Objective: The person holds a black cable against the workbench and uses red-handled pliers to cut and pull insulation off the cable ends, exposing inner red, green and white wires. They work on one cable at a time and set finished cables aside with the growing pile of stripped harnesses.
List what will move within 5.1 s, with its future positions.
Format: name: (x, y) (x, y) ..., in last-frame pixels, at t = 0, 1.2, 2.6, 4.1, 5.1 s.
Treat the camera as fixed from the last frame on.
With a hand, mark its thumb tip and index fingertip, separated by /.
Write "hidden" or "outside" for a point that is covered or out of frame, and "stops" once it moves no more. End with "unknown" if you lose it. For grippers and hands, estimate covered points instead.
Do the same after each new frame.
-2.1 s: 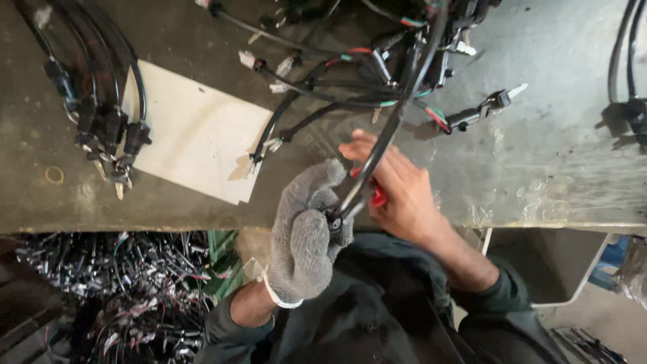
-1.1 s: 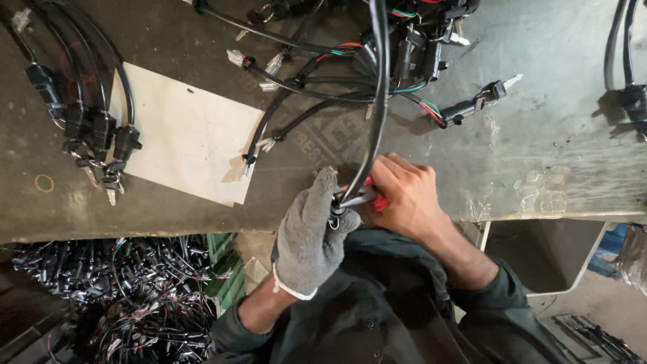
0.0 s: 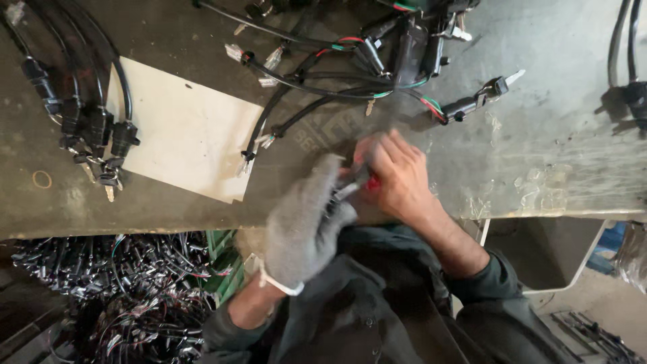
red-handled pliers: (366, 182) (385, 144) stops
black key-switch cable: hidden (463, 22) (377, 116) (465, 258) (276, 191)
black key-switch cable: hidden (310, 63) (314, 120) stops
black key-switch cable: (283, 87) (312, 87) (332, 92) stops
left hand: (338, 216)/(320, 170) (400, 117)/(365, 61) (264, 135)/(303, 90) (439, 281)/(440, 252) (345, 184)/(338, 170)
right hand: (345, 184)/(360, 155) (448, 42)/(434, 25) (343, 163)/(341, 127) outside/(583, 273) (360, 192)/(357, 158)

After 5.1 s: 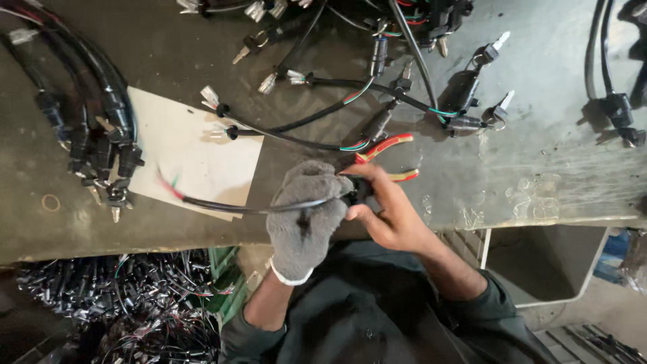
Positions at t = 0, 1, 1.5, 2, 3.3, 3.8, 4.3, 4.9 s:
red-handled pliers: (376, 154) (376, 154) (376, 154) (368, 171) (359, 205) (370, 201) (364, 211) (374, 216)
black key-switch cable: (273, 209) (275, 174) (257, 261) (287, 130) (355, 135) (382, 133) (383, 133) (413, 161)
left hand: (339, 200)/(332, 187) (354, 230)/(360, 203) (355, 256)/(358, 241) (312, 196)/(322, 171) (349, 229)/(319, 187) (351, 218)/(334, 184) (337, 212)/(328, 177) (357, 248)/(351, 191)
right hand: (356, 207)/(352, 174) (356, 219)/(338, 206) (364, 251)/(344, 237) (345, 211)/(365, 169) (357, 209)/(360, 189) (364, 203)/(377, 192) (357, 216)/(367, 196) (346, 212)/(356, 194)

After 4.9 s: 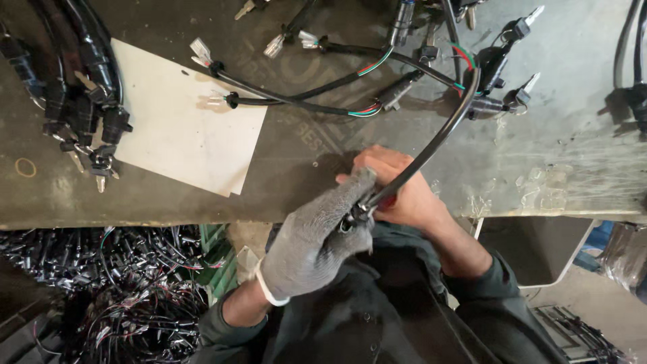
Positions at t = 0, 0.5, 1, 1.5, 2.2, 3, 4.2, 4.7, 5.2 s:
red-handled pliers: (384, 200) (375, 161) (382, 166) stops
black key-switch cable: (435, 144) (117, 91) (62, 7) (62, 7) (62, 7) hidden hidden hidden hidden
black key-switch cable: (406, 61) (406, 61) (491, 49) (377, 97) (336, 242) (478, 305) (258, 158) (267, 168) (290, 117)
black key-switch cable: hidden hidden (471, 35) (429, 52) stops
left hand: (361, 232)/(360, 172) (172, 154)/(129, 111) (346, 170)/(336, 134) (382, 208)/(386, 155) (279, 218)/(300, 197) (418, 289)/(414, 265) (343, 208)/(320, 167) (354, 214)/(363, 178) (352, 200)/(360, 188)
right hand: (348, 193)/(361, 175) (366, 157)/(403, 107) (515, 53)/(531, 67) (398, 185)/(403, 156) (358, 236)/(361, 222) outside/(640, 303) (365, 192)/(353, 170) (358, 203)/(343, 187) (356, 204)/(343, 177)

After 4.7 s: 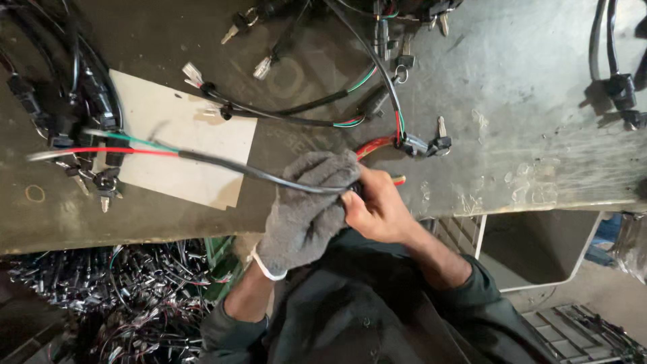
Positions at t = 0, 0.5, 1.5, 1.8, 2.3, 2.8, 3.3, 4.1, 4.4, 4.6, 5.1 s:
red-handled pliers: (368, 154) (368, 154) (354, 186) (356, 190) (352, 189) (364, 198) (350, 197) (340, 169) (344, 157) stops
black key-switch cable: (258, 174) (277, 128) (399, 132) (394, 130) (361, 113) (381, 120) (383, 124) (121, 117) (47, 50) stops
black key-switch cable: (379, 63) (379, 63) (379, 63) (379, 63) (379, 63) (379, 63) (379, 63) (379, 63) (442, 72) (456, 117) (317, 249)
left hand: (344, 213)/(349, 178) (340, 200)/(347, 187) (318, 219)/(320, 180) (326, 219)/(316, 165) (344, 219)/(311, 175) (333, 206)/(317, 177) (348, 238)/(334, 175) (198, 161)/(128, 126) (284, 181)/(235, 142) (402, 223)/(387, 168) (371, 201)/(384, 177)
right hand: (349, 203)/(334, 190) (350, 205)/(337, 181) (345, 189)/(350, 170) (330, 190)/(358, 175) (332, 190)/(349, 176) (355, 198)/(372, 183) (325, 197)/(345, 181) (345, 178)/(369, 131) (438, 94)/(432, 94) (450, 172)/(416, 173) (363, 242)/(352, 231)

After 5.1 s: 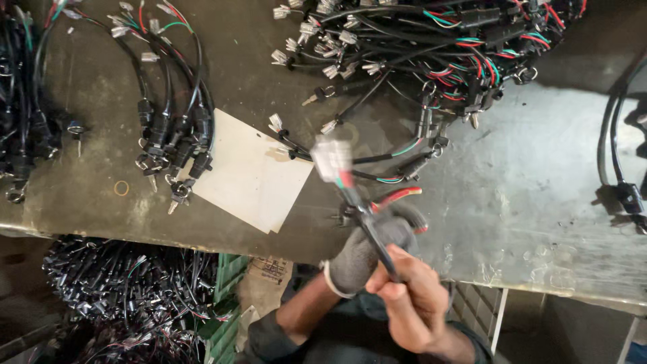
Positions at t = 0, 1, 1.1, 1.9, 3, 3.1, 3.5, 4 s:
black key-switch cable: (382, 253) (440, 271) (449, 264) (291, 229) (309, 222) (311, 208) (307, 257) (331, 160)
left hand: (402, 252)/(416, 233) (440, 298)/(418, 259) (417, 293)/(410, 272) (371, 247)/(358, 228) (375, 258)/(383, 225) (375, 256)/(384, 224) (376, 274)/(380, 259) (340, 216)/(354, 200)
right hand: (398, 277)/(389, 266) outside/(577, 325) outside/(584, 275) (382, 239)/(379, 218) (377, 254)/(369, 244) (380, 249)/(371, 239) (377, 277)/(368, 283) (367, 253)/(390, 203)

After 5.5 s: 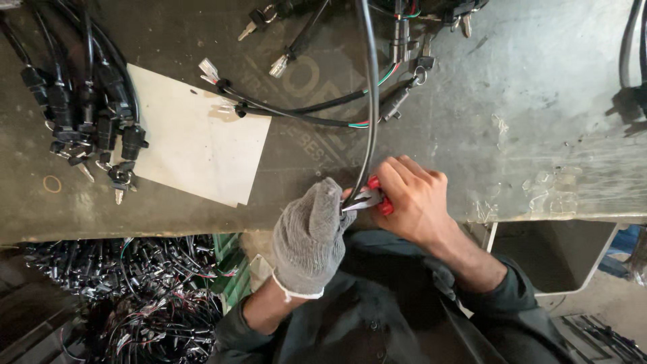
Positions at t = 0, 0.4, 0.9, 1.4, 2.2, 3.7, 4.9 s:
red-handled pliers: (372, 196) (373, 208) (383, 212) (373, 164) (387, 149) stops
black key-switch cable: (373, 116) (401, 122) (437, 178) (166, 120) (72, 35) (72, 35) hidden
black key-switch cable: (315, 120) (315, 120) (315, 120) (315, 120) (472, 114) (312, 103) (295, 123)
left hand: (348, 212)/(329, 185) (344, 205)/(334, 174) (366, 265)/(373, 200) (251, 182)/(208, 138) (349, 208)/(364, 187) (323, 189)/(342, 170) (368, 213)/(360, 173)
right hand: (370, 194)/(384, 184) (360, 215)/(378, 195) (339, 202)/(367, 197) (359, 184)/(377, 147) (440, 165)/(406, 172) (369, 187)/(349, 142) (371, 203)/(365, 199)

